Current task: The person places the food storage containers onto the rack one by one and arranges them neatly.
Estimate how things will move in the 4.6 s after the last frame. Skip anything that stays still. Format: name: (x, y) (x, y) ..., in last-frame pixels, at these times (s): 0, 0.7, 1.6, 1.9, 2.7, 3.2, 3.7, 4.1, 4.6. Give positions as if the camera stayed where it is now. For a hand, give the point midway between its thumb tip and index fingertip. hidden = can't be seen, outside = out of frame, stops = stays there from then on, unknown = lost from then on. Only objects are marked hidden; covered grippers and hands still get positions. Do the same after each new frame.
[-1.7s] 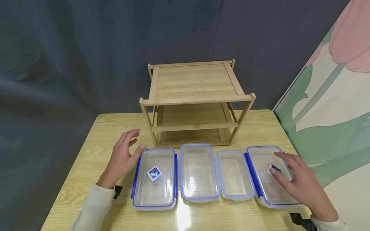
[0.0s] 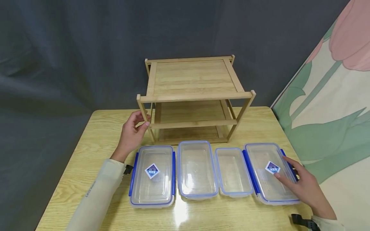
large container with dark blue clips: (271, 174) (271, 174) (272, 173) (274, 172) (277, 169) (277, 166) (276, 159) (275, 150) (266, 133)
right hand: (284, 165) (284, 164) (288, 160) (290, 159) (296, 155) (297, 153) (296, 147) (298, 139) (290, 122)

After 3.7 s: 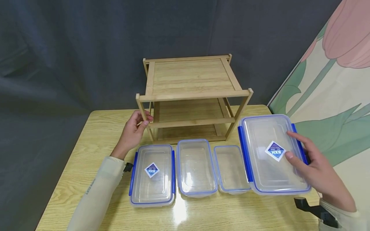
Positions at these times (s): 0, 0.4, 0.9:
large container with dark blue clips: (274, 155) (273, 147) (264, 130)
right hand: (293, 143) (294, 136) (287, 119)

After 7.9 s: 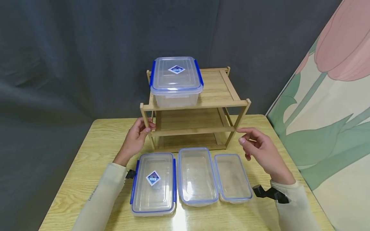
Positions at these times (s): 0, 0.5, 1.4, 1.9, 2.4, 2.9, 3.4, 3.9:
right hand: (243, 136) (243, 149) (242, 159) (242, 162) (241, 163) (241, 163) (242, 163) (247, 159)

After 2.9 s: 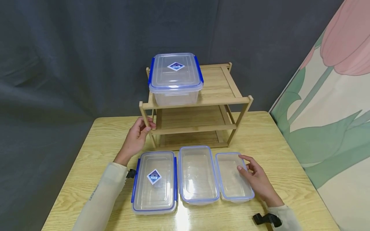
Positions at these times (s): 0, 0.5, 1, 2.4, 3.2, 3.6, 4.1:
small clear container with light blue rim: (235, 177) (236, 176) (239, 173) (247, 159) (252, 143) (252, 128) (248, 112)
right hand: (243, 161) (244, 161) (250, 157) (259, 142) (268, 125) (269, 110) (263, 93)

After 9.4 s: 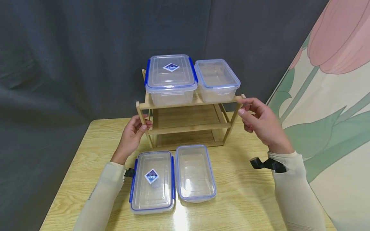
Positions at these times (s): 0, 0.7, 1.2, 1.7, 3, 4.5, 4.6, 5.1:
right hand: (242, 108) (228, 130) (222, 140) (219, 153) (216, 180) (220, 179) (221, 179) (224, 180)

